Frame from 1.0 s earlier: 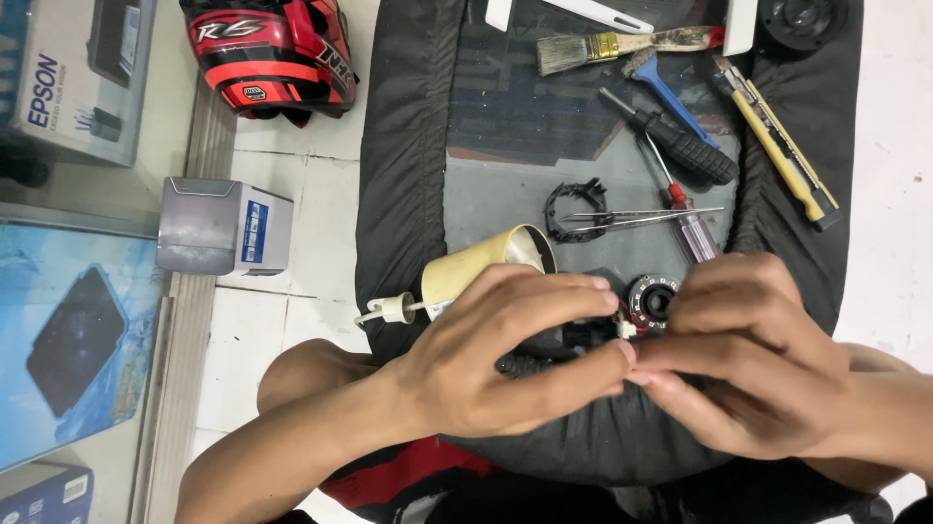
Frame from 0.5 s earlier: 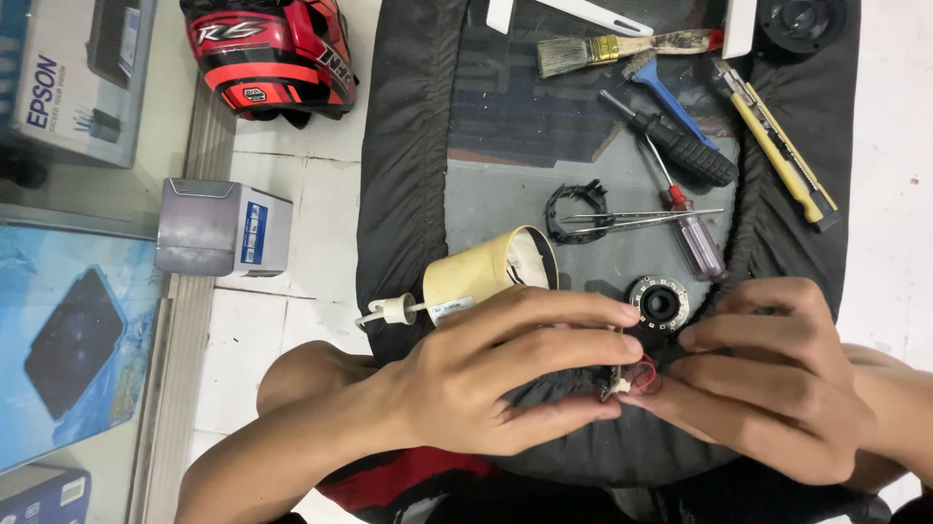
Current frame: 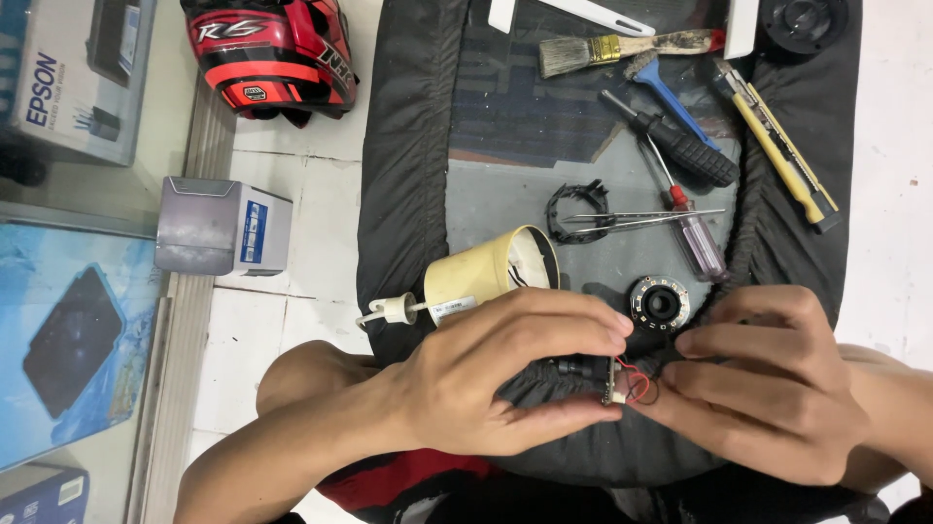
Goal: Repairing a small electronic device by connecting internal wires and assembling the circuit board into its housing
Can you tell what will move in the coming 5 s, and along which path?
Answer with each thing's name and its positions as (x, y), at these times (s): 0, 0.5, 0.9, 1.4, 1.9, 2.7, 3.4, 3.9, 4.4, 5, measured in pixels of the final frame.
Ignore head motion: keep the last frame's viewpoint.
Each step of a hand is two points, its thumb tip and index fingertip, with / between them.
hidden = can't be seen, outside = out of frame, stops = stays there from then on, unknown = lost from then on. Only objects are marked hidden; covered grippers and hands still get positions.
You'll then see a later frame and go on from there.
camera circuit board with black lens and red wires: (609, 378) (604, 369) (599, 365) (602, 363) (601, 365) (600, 360) (602, 358) (599, 356) (592, 342) (593, 348)
left hand: (625, 406)/(610, 338) (623, 427)/(628, 332) (622, 424)/(624, 329) (621, 421)/(633, 322) (615, 421)/(630, 325) (615, 423)/(615, 346) (626, 420)/(604, 344) (621, 418)/(601, 344) (612, 399)/(604, 337) (623, 406)/(603, 334)
right hand: (645, 379)/(642, 386) (657, 399)/(638, 395) (658, 409)/(630, 391) (656, 410)/(632, 390) (644, 402)/(631, 399) (652, 399)/(634, 394) (669, 375)/(637, 386) (645, 381)/(640, 394) (632, 394)/(632, 363) (631, 385)/(632, 368)

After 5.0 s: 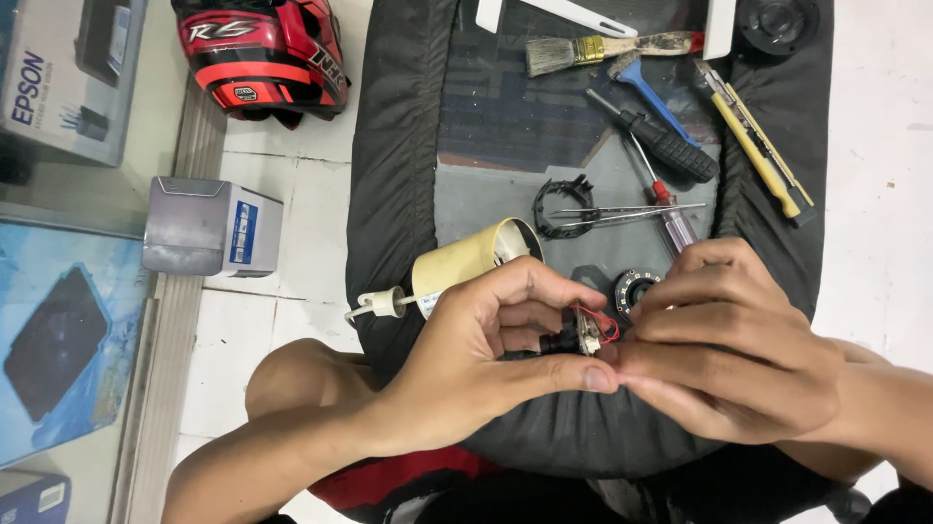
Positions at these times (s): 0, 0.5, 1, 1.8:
left hand: (607, 387)/(587, 318) (614, 403)/(605, 312) (614, 411)/(608, 312) (610, 393)/(608, 307)

